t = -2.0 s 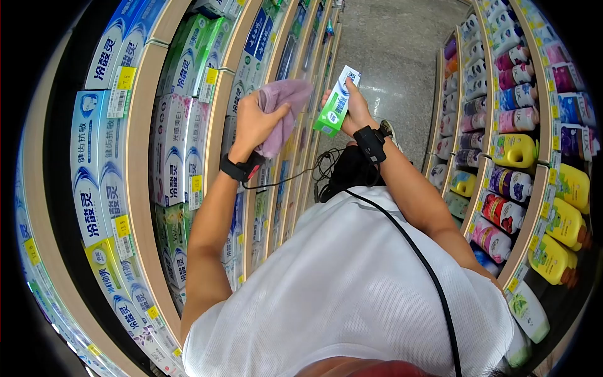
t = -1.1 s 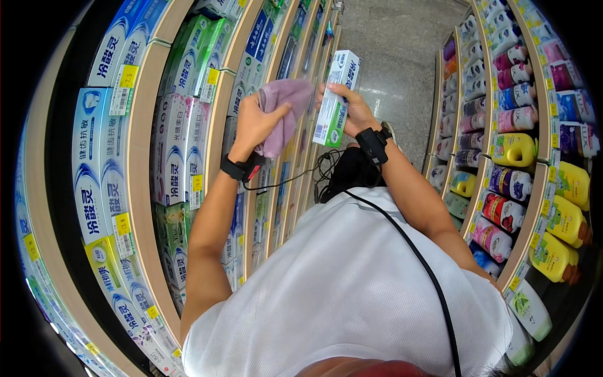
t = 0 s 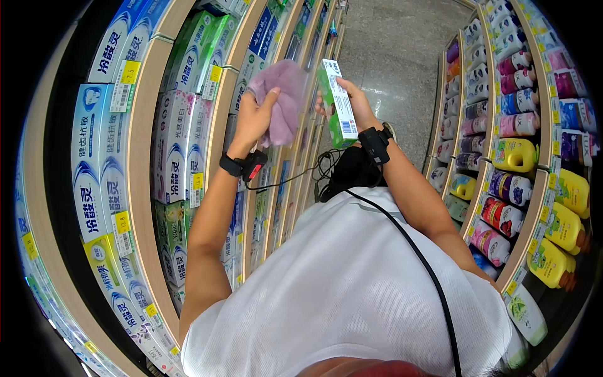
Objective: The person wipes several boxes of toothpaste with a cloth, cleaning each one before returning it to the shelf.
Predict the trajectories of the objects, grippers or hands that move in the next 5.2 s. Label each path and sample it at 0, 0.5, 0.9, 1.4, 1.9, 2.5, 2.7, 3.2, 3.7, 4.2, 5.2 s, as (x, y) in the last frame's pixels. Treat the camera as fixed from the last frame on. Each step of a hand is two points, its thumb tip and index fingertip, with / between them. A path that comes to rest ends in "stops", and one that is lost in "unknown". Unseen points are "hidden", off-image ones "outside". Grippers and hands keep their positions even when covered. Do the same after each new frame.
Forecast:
purple cloth: (282, 100) (279, 96) (269, 94) (300, 123) (301, 156) (302, 153) (299, 162) stops
green and white toothpaste box: (336, 103) (328, 106) (320, 115) (329, 116) (337, 103) (336, 102) (336, 104) (281, 69) (224, 67) (192, 54) (192, 61)
left hand: (279, 88)/(278, 82) (270, 81)/(273, 77) (264, 81)/(261, 77) (300, 112)/(300, 102) (309, 154)/(316, 137) (308, 152)/(315, 135) (307, 161)/(310, 149) (300, 158)/(298, 145) stops
right hand: (339, 76)/(321, 80) (331, 79)/(307, 85) (316, 89)/(299, 96) (327, 83)/(313, 95) (345, 79)/(325, 87) (342, 78)/(322, 86) (345, 80)/(322, 83) (296, 79)/(285, 52) (238, 72)/(208, 69) (201, 57)/(181, 62) (202, 64)/(182, 65)

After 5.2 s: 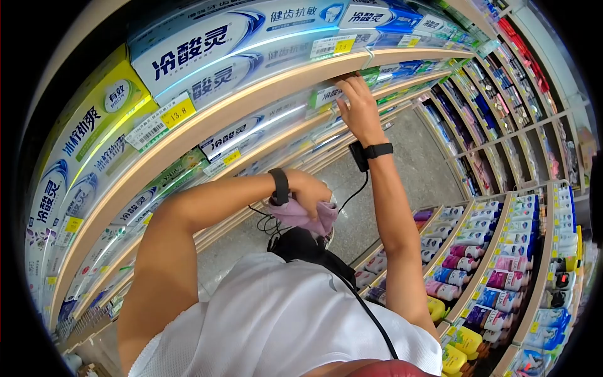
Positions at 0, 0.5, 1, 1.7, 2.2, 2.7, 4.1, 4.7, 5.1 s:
purple cloth: (306, 216) (305, 215) (305, 213) (306, 214) (308, 212) (305, 215) (308, 210) (335, 166) (322, 204)
blue and white toothpaste box: (399, 69) (399, 69) (416, 69) (418, 76) (448, 126) (382, 155) (357, 223) (350, 211) (351, 203)
left hand: (313, 220)/(314, 206) (312, 218)/(314, 204) (313, 214)/(313, 201) (315, 216)/(316, 203) (317, 215)/(318, 202) (314, 217)/(312, 200) (316, 211)/(316, 200) (342, 164)/(337, 154) (329, 197)/(335, 190)
right hand: (339, 97)/(337, 81) (343, 93)/(348, 77) (391, 82)/(389, 67) (400, 80)/(398, 68) (440, 128)/(458, 121) (394, 132)/(392, 124) (371, 205)/(362, 201) (355, 193)/(344, 187) (362, 188)/(361, 183)

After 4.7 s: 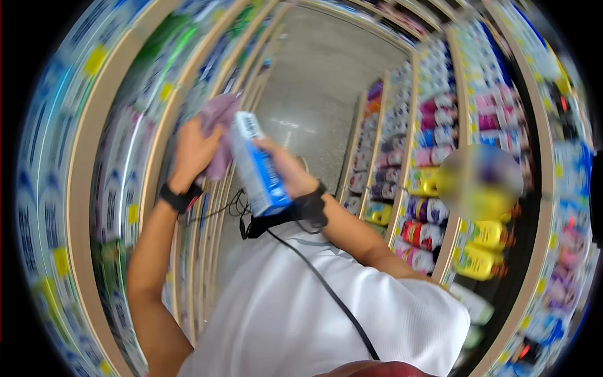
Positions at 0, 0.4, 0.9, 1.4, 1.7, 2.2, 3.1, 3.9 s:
purple cloth: (220, 130) (236, 174) (227, 170) (226, 162) (230, 165) (319, 98) (373, 63) (391, 74)
blue and white toothpaste box: (260, 164) (267, 141) (277, 132) (307, 127) (309, 123) (318, 128) (378, 75) (389, 73)
left hand: (222, 124)/(213, 117) (235, 163)/(238, 151) (230, 162)/(234, 136) (229, 155)/(230, 132) (238, 156)/(236, 139) (315, 107)/(317, 94) (373, 55)/(371, 49) (392, 71)/(391, 65)
right hand: (257, 138)/(245, 139) (275, 119)/(272, 114) (289, 113)/(277, 117) (332, 107)/(311, 106) (335, 111)/(320, 105) (330, 108)/(318, 108) (386, 65)/(376, 62) (399, 58)/(382, 60)

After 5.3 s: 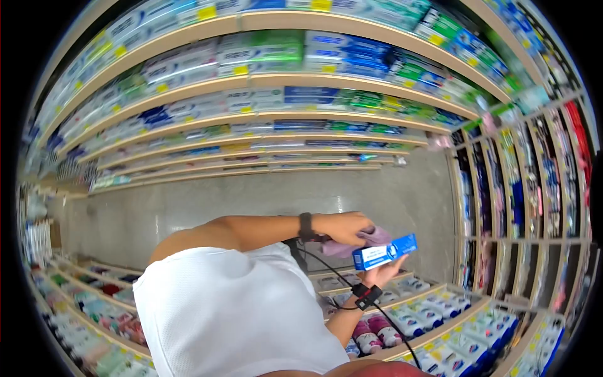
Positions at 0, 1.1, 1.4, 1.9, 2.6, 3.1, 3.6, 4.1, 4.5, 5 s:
purple cloth: (358, 241) (344, 235) (348, 242) (351, 249) (352, 200) (338, 256) (333, 242) (332, 248) (330, 242) (333, 243)
blue and white toothpaste box: (384, 253) (363, 239) (368, 240) (382, 242) (352, 234) (379, 241) (373, 233) (367, 232) stops
left hand: (363, 241)/(365, 232) (353, 227)/(360, 215) (348, 241)/(357, 229) (341, 252)/(355, 242) (354, 203)/(359, 190) (334, 258)/(348, 250) (334, 243)/(343, 231) (334, 248)/(343, 236) (332, 244)/(338, 230) (336, 245)/(343, 232)
right hand: (407, 253)/(400, 243) (381, 221)/(367, 215) (388, 223)/(368, 216) (403, 233)/(392, 224) (366, 220)/(367, 207) (401, 230)/(385, 225) (398, 230)/(385, 218) (386, 222)/(373, 217) (378, 220)/(366, 218) (380, 222)/(369, 216)

